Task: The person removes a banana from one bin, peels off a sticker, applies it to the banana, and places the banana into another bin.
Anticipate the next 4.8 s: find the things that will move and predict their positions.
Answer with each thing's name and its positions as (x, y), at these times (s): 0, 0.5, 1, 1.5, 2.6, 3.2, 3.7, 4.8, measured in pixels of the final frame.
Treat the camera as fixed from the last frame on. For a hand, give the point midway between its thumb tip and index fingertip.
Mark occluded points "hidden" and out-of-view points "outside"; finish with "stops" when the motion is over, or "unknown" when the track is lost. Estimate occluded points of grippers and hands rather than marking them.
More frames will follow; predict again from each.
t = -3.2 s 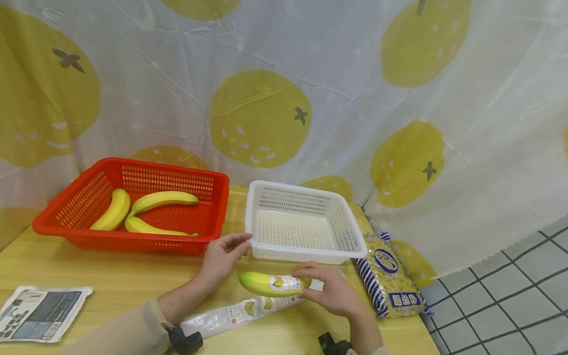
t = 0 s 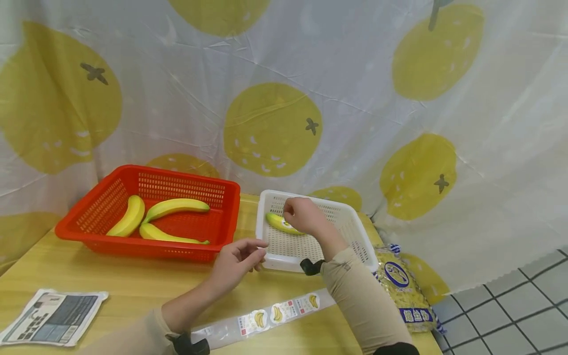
long banana with green tip: (177, 205) (177, 205) (177, 205) (177, 205) (183, 205) (185, 205) (191, 200) (187, 192)
left hand: (260, 250) (192, 186) (156, 171) (156, 185) (160, 211) (160, 211) (167, 199) (152, 200)
right hand: (279, 216) (229, 240) (212, 249) (211, 251) (212, 251) (211, 250) (211, 249) (248, 293)

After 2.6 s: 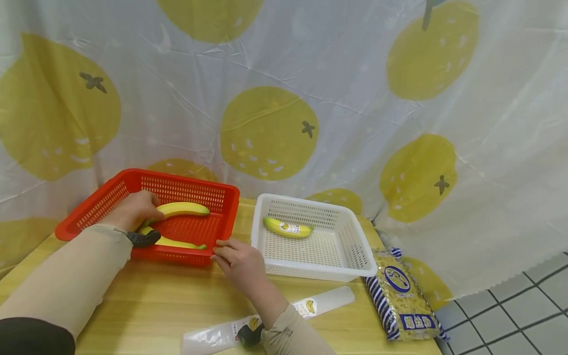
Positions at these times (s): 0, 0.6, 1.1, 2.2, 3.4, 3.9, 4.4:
long banana with green tip: (178, 208) (181, 209) (186, 203) (180, 195) (222, 283) stops
banana picture sticker: (246, 325) (246, 325) (246, 325) (246, 325) (246, 325) (248, 324) (234, 315)
left hand: (156, 215) (157, 215) (164, 202) (145, 203) (196, 286) (195, 288) (209, 300)
right hand: (205, 254) (205, 253) (205, 252) (240, 296) (259, 320) (255, 316) (245, 312)

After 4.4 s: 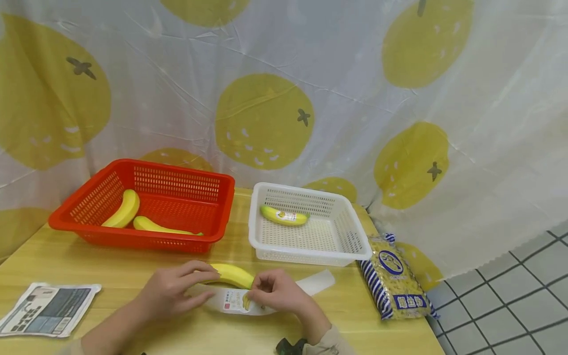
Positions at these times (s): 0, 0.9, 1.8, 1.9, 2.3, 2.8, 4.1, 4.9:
white sticker backing strip: (262, 306) (249, 313) (245, 312) stops
banana picture sticker: (236, 301) (226, 307) stops
left hand: (209, 287) (215, 297) (220, 307) stops
right hand: (245, 299) (240, 309) (229, 301) (228, 303) (225, 306) stops

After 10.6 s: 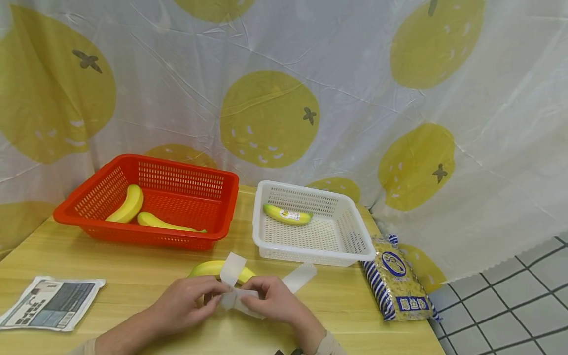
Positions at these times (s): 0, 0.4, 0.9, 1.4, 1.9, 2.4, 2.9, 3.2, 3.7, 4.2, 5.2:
white sticker backing strip: (250, 308) (252, 307) (254, 303) (255, 300) (257, 298) (263, 290) (277, 275) (275, 276) (285, 280) stops
banana picture sticker: (227, 300) (228, 298) (228, 295) (227, 294) (227, 293) (227, 291) (227, 290) (226, 287) (221, 279) (224, 272) (228, 272)
left hand: (218, 298) (217, 297) (216, 294) (215, 292) (214, 293) (213, 292) (213, 290) (214, 287) (208, 275) stops
right hand: (233, 300) (235, 299) (238, 297) (240, 295) (243, 294) (249, 287) (262, 272) (254, 276) (227, 288) (221, 284) (230, 269)

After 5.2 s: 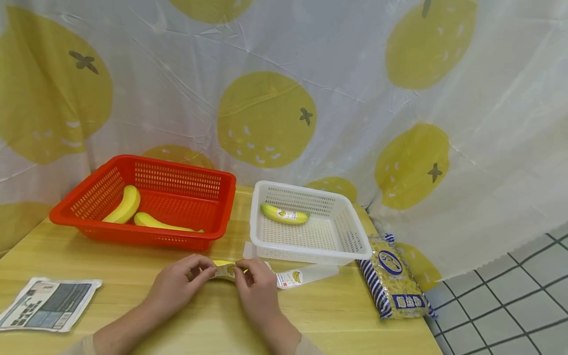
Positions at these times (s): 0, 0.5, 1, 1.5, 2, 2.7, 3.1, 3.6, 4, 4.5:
right hand: (228, 268) (227, 269) (226, 272) (225, 273) (221, 274) (221, 279) (218, 282) (219, 278) (217, 276) (220, 274)

